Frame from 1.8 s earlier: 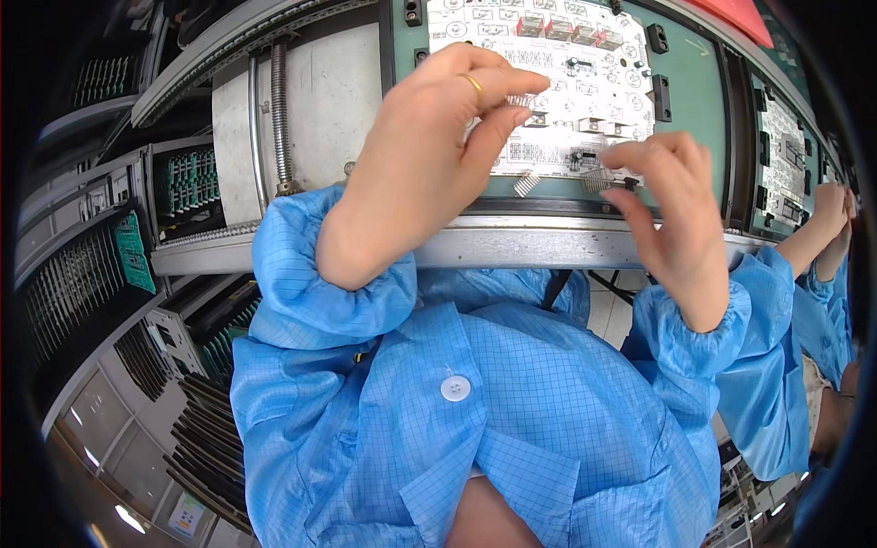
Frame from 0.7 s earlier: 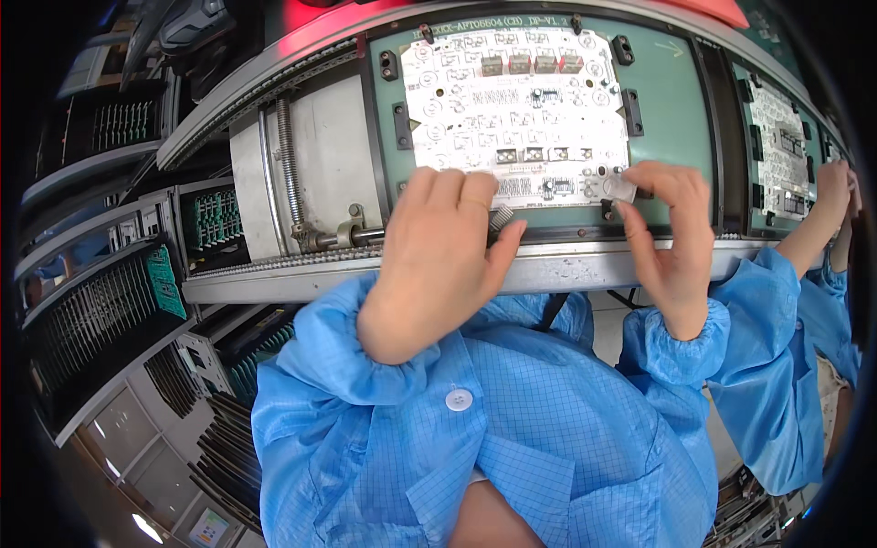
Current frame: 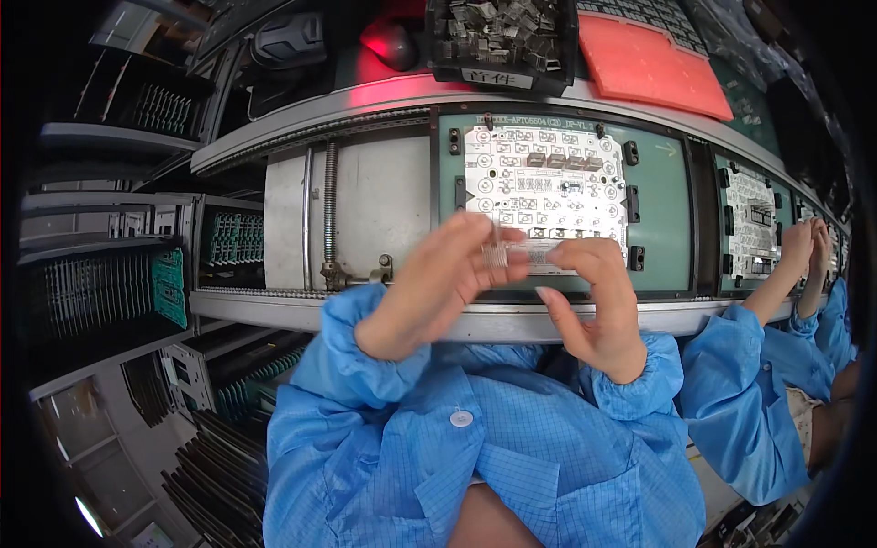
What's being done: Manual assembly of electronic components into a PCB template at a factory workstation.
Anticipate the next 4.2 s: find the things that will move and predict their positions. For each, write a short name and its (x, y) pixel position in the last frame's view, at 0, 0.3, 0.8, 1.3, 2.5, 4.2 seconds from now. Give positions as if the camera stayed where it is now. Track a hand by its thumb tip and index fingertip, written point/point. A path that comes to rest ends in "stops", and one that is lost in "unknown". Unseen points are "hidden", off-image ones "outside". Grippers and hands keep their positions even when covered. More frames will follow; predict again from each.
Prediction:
left hand: (479, 210)/(503, 221) (485, 13)/(499, 17) (342, 159)/(357, 129) (177, 404)/(161, 397) (598, 51)/(597, 15) (543, 175)/(561, 141)
right hand: (545, 293)/(549, 258) (429, 320)/(422, 298) (404, 305)/(429, 300) (390, 325)/(394, 312) (632, 26)/(682, 22) (844, 213)/(823, 182)

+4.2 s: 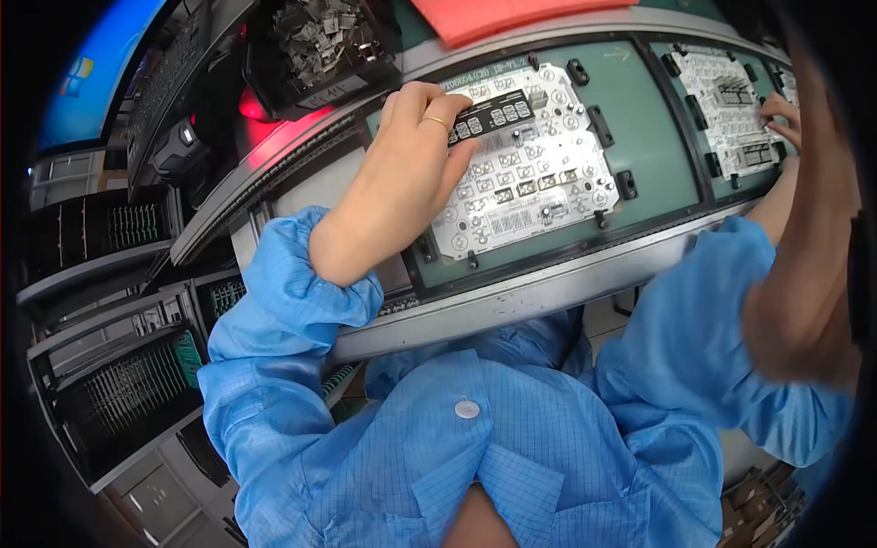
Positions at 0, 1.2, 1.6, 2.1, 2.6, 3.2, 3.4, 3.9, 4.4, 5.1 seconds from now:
black segment display module: (486, 116) hidden (511, 128) (514, 128) (510, 129) (514, 128) stops
black segment display module: hidden (709, 312) (708, 309) (704, 309) (695, 302) (688, 298) (685, 297) (682, 285) (665, 227) (658, 204)

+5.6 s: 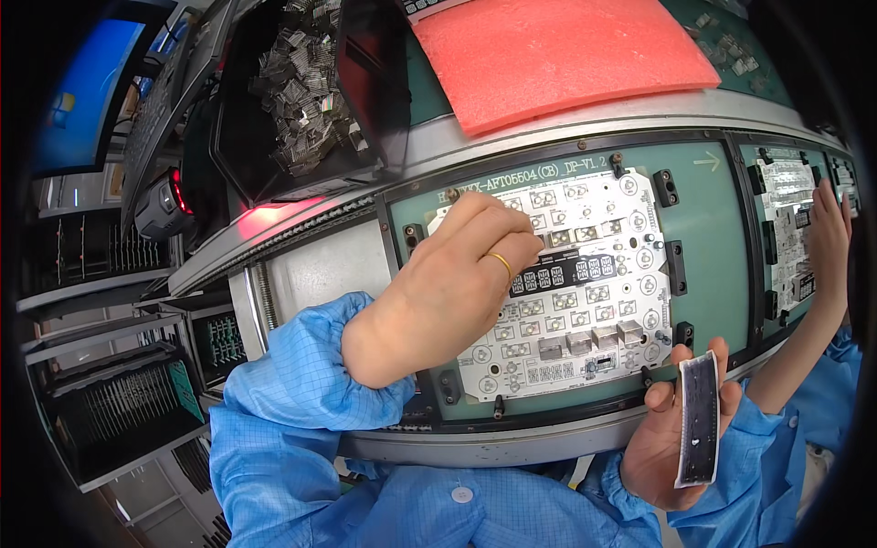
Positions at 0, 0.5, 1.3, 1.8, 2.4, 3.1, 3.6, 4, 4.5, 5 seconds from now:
black segment display module: (699, 419) (722, 395) (602, 353) (613, 352) (610, 345) (737, 427) stops
green PCB carrier template: hidden hidden hidden hidden hidden hidden outside outside outside (369, 347)
left hand: (516, 263)/(538, 244) (438, 268)/(467, 251) (303, 385)/(302, 351) (312, 380)/(308, 344) (315, 376)/(312, 342) (400, 400)/(428, 361) (283, 544)/(246, 544) outside outside (226, 375)/(252, 360)
right hand: (683, 505)/(736, 376) (733, 442)/(714, 364) (611, 367)/(620, 357) (617, 358)/(631, 354) (616, 356)/(630, 349) (543, 522)/(536, 540) outside outside outside (531, 441)/(548, 310)

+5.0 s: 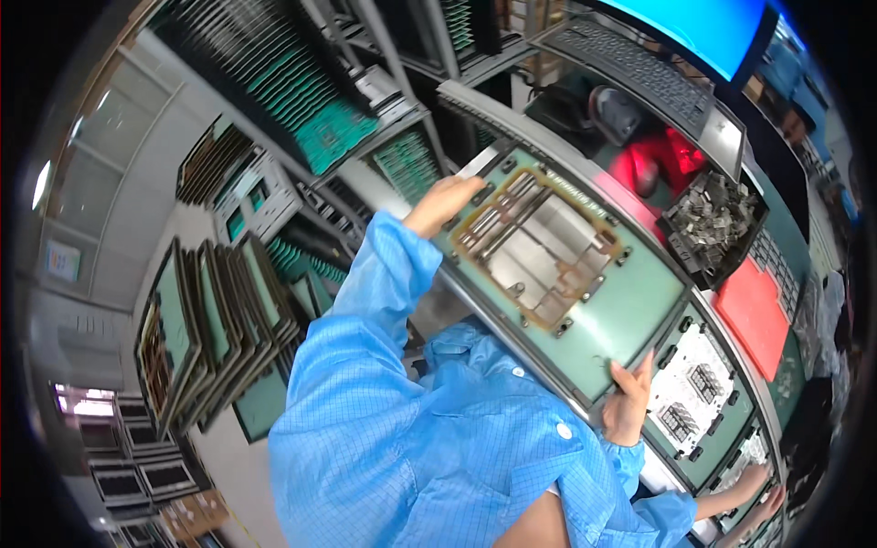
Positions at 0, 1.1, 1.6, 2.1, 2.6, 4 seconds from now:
green PCB carrier template: (562, 274) (578, 267) (592, 274) (569, 274) stops
white circuit board with green back: (333, 134) (333, 134) (333, 134) (339, 130) (359, 164) (568, 227)
left hand: (484, 185)/(481, 195) (500, 182)/(491, 194) (444, 132)/(409, 119) (264, 104)/(228, 112) (259, 100)/(224, 113) (561, 169)/(575, 162)
right hand: (619, 364)/(643, 336) (650, 338)/(657, 339) (645, 289)/(668, 269) (374, 124)/(374, 135) (414, 161)/(408, 169) (624, 262)/(651, 224)

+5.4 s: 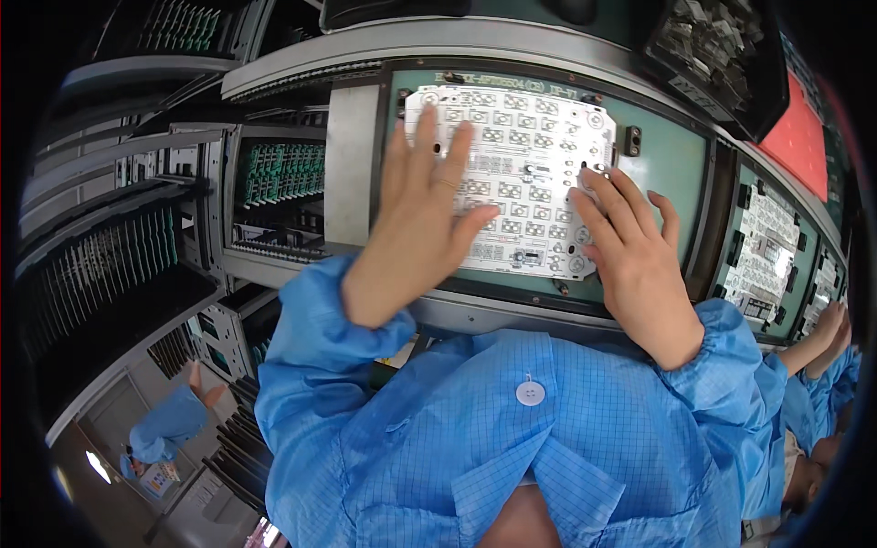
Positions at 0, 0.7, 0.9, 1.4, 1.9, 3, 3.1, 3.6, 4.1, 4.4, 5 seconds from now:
white circuit board with green back: (510, 178) (531, 176) (536, 177) (549, 178) stops
left hand: (479, 197)/(471, 125) (499, 205)/(494, 146) (500, 204)/(501, 150) (489, 68)/(483, 50) (437, 162)/(436, 118) (543, 310)/(579, 290) (513, 271)/(524, 230) (419, 236)/(421, 197) (454, 249)/(450, 204) (521, 265)/(533, 210) (567, 236)/(583, 159)
right hand: (609, 247)/(586, 193) (621, 218)/(606, 193) (629, 201)/(618, 174) (610, 96)/(610, 74) (570, 151)/(557, 89) (563, 150)/(561, 95) (562, 155)/(562, 96) (568, 155)/(566, 95) (595, 158)/(581, 100) (609, 227)/(580, 173) (661, 139)/(629, 100)

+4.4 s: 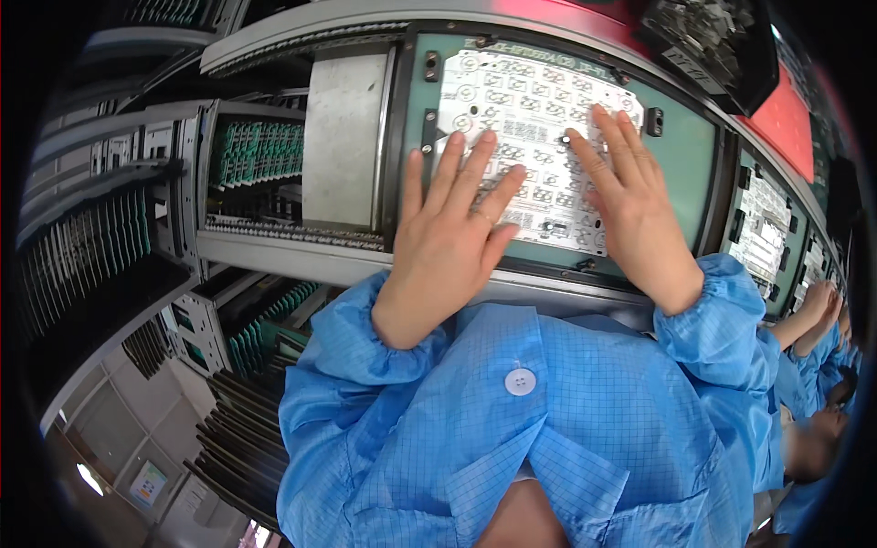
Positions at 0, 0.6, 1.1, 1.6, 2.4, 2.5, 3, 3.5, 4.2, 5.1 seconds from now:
bunch of small metal springs: hidden hidden hidden hidden hidden hidden hidden hidden (653, 125) (614, 183)
left hand: (515, 234)/(527, 176) (561, 204)/(577, 126) (564, 202)/(576, 130) (529, 199)/(545, 153) (491, 227)/(502, 197) (488, 228)/(499, 201) (537, 203)/(535, 181) (543, 203)/(542, 187) (616, 153)/(607, 106) (613, 194)/(613, 140)
right hand: (603, 196)/(574, 139) (654, 109)/(622, 69) (565, 73)/(509, 41) (630, 182)/(626, 147) (630, 246)/(630, 228) (665, 227)/(670, 206) outside outside (656, 134)/(650, 93) (620, 195)/(614, 169)

